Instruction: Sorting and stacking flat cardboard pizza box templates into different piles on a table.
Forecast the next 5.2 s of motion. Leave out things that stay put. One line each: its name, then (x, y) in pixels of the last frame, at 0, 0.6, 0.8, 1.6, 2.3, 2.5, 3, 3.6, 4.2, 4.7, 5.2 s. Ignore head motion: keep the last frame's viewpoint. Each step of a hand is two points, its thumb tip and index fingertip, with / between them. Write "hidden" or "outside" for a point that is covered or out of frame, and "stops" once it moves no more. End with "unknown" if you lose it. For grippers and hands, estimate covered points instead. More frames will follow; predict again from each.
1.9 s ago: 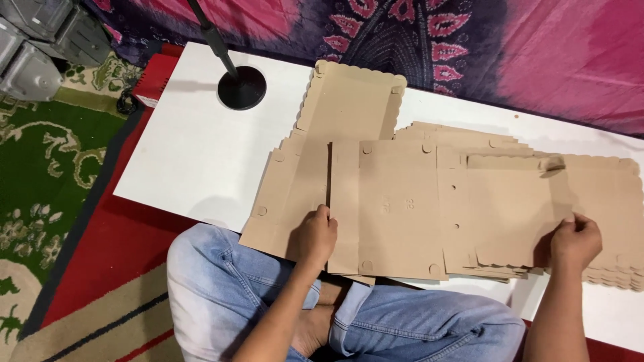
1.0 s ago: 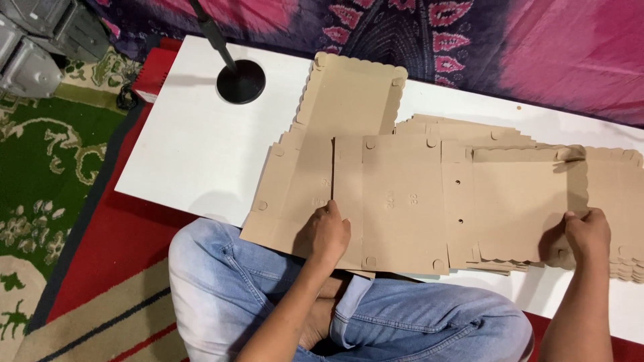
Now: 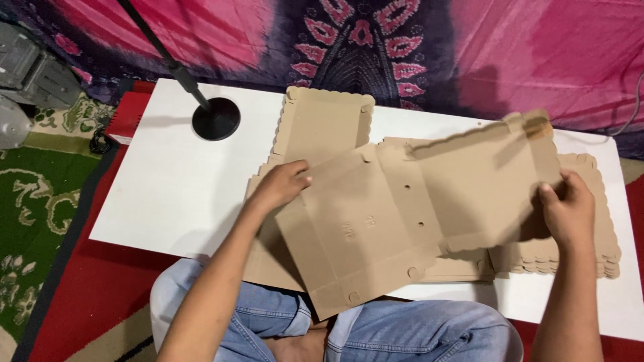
brown cardboard pizza box template with creased flaps: (411, 207) (324, 187) (323, 185) (318, 180) (320, 182) (320, 181) (313, 180) (307, 184) (315, 185) stops
left hand: (309, 179)/(299, 181) (241, 237)/(242, 240) (245, 236)/(245, 240) (244, 240)/(241, 249) (247, 242)/(238, 239) (249, 243)/(235, 235) (257, 246)/(235, 229) (247, 253)/(233, 238) (253, 252)/(240, 232) (254, 254)/(239, 241) (258, 255)/(244, 250)
right hand: (544, 187)/(552, 173) (378, 99)/(383, 98) (368, 92)/(371, 88) (353, 88)/(349, 90) (350, 89)/(349, 89) (346, 97)/(347, 90) (377, 189)/(384, 171) (350, 243)/(368, 238) (359, 257)/(370, 262) (366, 265)/(384, 250) (354, 270)/(383, 255)

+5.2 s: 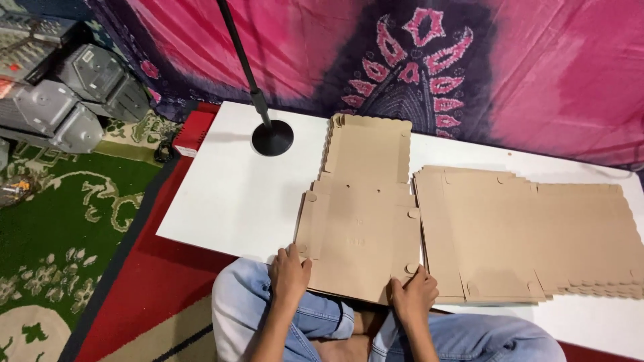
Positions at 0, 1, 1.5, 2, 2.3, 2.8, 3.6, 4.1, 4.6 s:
left hand: (308, 260)/(296, 254) (311, 234)/(297, 226) (311, 237)/(297, 226) (305, 233)/(300, 233) (309, 242)/(298, 237) (405, 268)/(399, 261) (475, 278)/(460, 253) (439, 261)/(424, 237) (462, 266)/(450, 247)
right hand: (395, 280)/(420, 268) (402, 247)/(421, 239) (401, 251)/(418, 238) (401, 254)/(419, 242) (403, 258)/(417, 248) (510, 268)/(520, 264) (523, 279)/(549, 283) (527, 280)/(552, 283) (532, 279)/(562, 284)

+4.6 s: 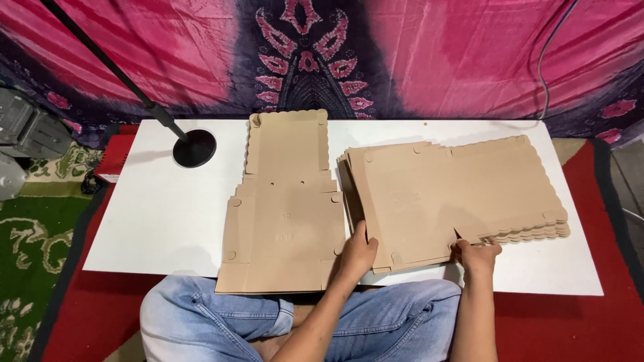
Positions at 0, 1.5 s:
left hand: (376, 239)/(368, 222) (376, 239)/(373, 238)

